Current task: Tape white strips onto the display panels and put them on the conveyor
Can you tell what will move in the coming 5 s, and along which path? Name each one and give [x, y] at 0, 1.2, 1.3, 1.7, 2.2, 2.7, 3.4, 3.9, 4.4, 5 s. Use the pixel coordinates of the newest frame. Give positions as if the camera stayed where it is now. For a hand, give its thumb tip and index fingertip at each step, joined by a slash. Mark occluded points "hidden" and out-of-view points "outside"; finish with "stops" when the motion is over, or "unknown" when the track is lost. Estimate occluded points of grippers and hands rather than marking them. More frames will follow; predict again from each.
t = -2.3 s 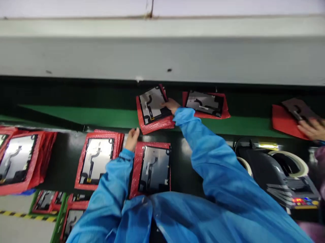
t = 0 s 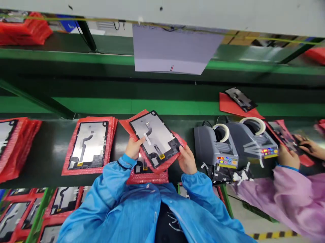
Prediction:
display panel with flex cable: [155, 138] [150, 151] [151, 151] [152, 154] stops
red bubble-wrap sleeve: [152, 140] [148, 153] [148, 153] [150, 157] stops
white tape strip: hidden [220, 170] [220, 168] [169, 151] [151, 141] [150, 141] hidden hidden hidden hidden
white tape strip: hidden hidden hidden hidden [208, 174] [208, 174] [221, 170] [230, 178] [237, 176] [177, 157]
white tape strip: hidden hidden hidden hidden hidden hidden hidden hidden [222, 167] [166, 157]
left hand: [148, 137]/[145, 133] [137, 141]/[134, 134] [137, 141]/[130, 132] [147, 151]/[150, 146] [149, 154]/[152, 145] [149, 154]/[151, 145] [148, 150]/[151, 141] [148, 149]/[150, 142] [159, 158]/[159, 149] [166, 158]/[162, 160]
right hand: [176, 148]/[175, 142] [220, 172]/[213, 171] [225, 169]/[219, 170] [170, 154]/[172, 155] [152, 140]/[151, 142] [148, 140]/[153, 142] [223, 165]/[220, 170] [229, 173]/[226, 174] [225, 169]/[232, 173] [170, 161]/[178, 152]

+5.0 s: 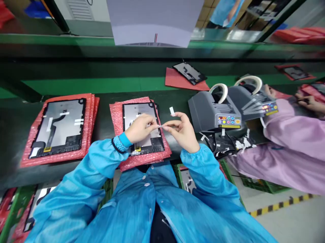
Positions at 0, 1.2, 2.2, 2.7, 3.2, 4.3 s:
white tape strip: [172, 111] [164, 113] [156, 120] [155, 123] [156, 124] [151, 122]
left hand: [159, 126]/[155, 129] [154, 124]/[151, 129] [154, 119]/[151, 123] [152, 121]/[150, 125] [151, 122]/[149, 125] [115, 122]/[117, 126]
right hand: [164, 127]/[173, 117] [159, 125]/[165, 117] [157, 119]/[160, 121] [158, 121]/[158, 123] [158, 123]/[160, 124] [153, 125]/[152, 117]

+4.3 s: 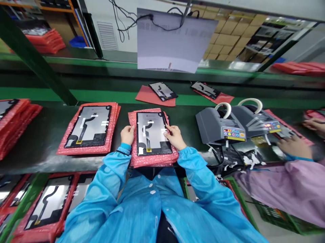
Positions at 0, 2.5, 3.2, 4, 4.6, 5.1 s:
display panel with flex cable: [153, 134] [158, 140] [158, 140] hidden hidden hidden
red bubble-wrap sleeve: [153, 138] [157, 147] [157, 147] hidden hidden hidden
display panel with flex cable: [162, 91] [141, 93] [161, 83] [154, 139] stops
red bubble-wrap sleeve: [154, 97] [128, 95] [150, 107] [154, 142] [154, 145] [154, 145]
display panel with flex cable: [205, 90] [205, 90] [205, 90] [176, 87] [170, 87] [167, 103]
red bubble-wrap sleeve: [213, 95] [213, 95] [213, 95] [180, 92] [172, 97] [167, 120]
left hand: [133, 126]/[133, 130] [137, 98]/[133, 98] [139, 113]/[139, 107] [141, 146]/[136, 138] [130, 135]/[127, 133] [157, 114]/[156, 119]
right hand: [164, 133]/[163, 126] [145, 97]/[149, 95] [169, 85]/[170, 89] [183, 90]/[186, 91] [177, 88]/[179, 89] [183, 107]/[181, 109]

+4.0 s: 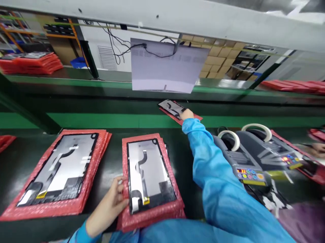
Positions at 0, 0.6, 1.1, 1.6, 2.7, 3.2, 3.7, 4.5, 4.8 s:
display panel with flex cable: [173, 109] [166, 108] [164, 137] [175, 149] [152, 177] stops
red bubble-wrap sleeve: [178, 114] [170, 119] [165, 154] [149, 179] [152, 181] stops
white tape strip: hidden hidden [245, 195] [245, 195] [249, 194] [184, 170] [148, 160] hidden hidden
white tape strip: hidden hidden hidden hidden hidden hidden [235, 195] [248, 195] [252, 195]
left hand: [132, 199]/[127, 181] [118, 181]/[114, 175] [152, 156]/[152, 158] [134, 184]/[134, 190] [128, 182]/[122, 183] [144, 174]/[149, 167] [145, 179]/[150, 167] [145, 177]/[150, 160] [143, 169]/[149, 160]
right hand: [181, 113]/[184, 113] [174, 110]/[177, 110] [183, 141]/[181, 143] [198, 155]/[202, 166] [251, 190]/[249, 199] [187, 172]/[188, 174] [151, 158]/[151, 162] [198, 169]/[200, 181] [251, 190]/[243, 194]

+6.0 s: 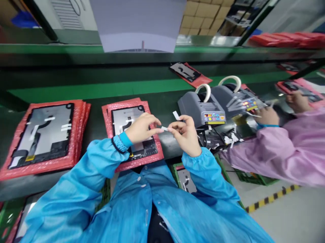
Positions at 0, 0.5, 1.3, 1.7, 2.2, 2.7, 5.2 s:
white tape strip: [176, 115] [157, 111] [151, 116] [147, 120] [144, 123] [144, 125] hidden
white tape strip: [164, 129] [151, 125] [148, 129] [146, 129] [146, 129] [146, 129] hidden
left hand: [162, 130]/[159, 128] [151, 124]/[147, 128] [144, 128]/[142, 132] [142, 120]/[141, 120] [143, 122]/[141, 126] [142, 123]/[141, 128] [58, 150]/[57, 143]
right hand: [168, 128]/[178, 121] [153, 124]/[162, 116] [150, 129]/[154, 120] [152, 121]/[153, 123] [150, 121]/[151, 123] [148, 124]/[149, 126] unknown

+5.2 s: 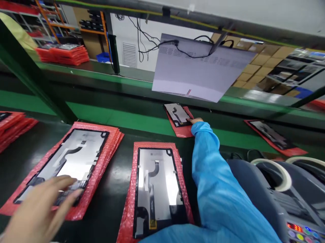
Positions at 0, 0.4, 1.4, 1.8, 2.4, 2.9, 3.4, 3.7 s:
display panel with flex cable: hidden [180, 110] [161, 182] [165, 199] [159, 199] stops
red bubble-wrap sleeve: hidden [179, 130] [159, 207] [160, 201] [159, 206] stops
white tape strip: outside outside outside outside outside [181, 188] [157, 172] [157, 172]
left hand: [77, 197]/[81, 187] [134, 157]/[136, 154] [133, 171]/[135, 178] [133, 169]/[135, 174] [144, 175]/[144, 170] [154, 202]/[158, 191] stops

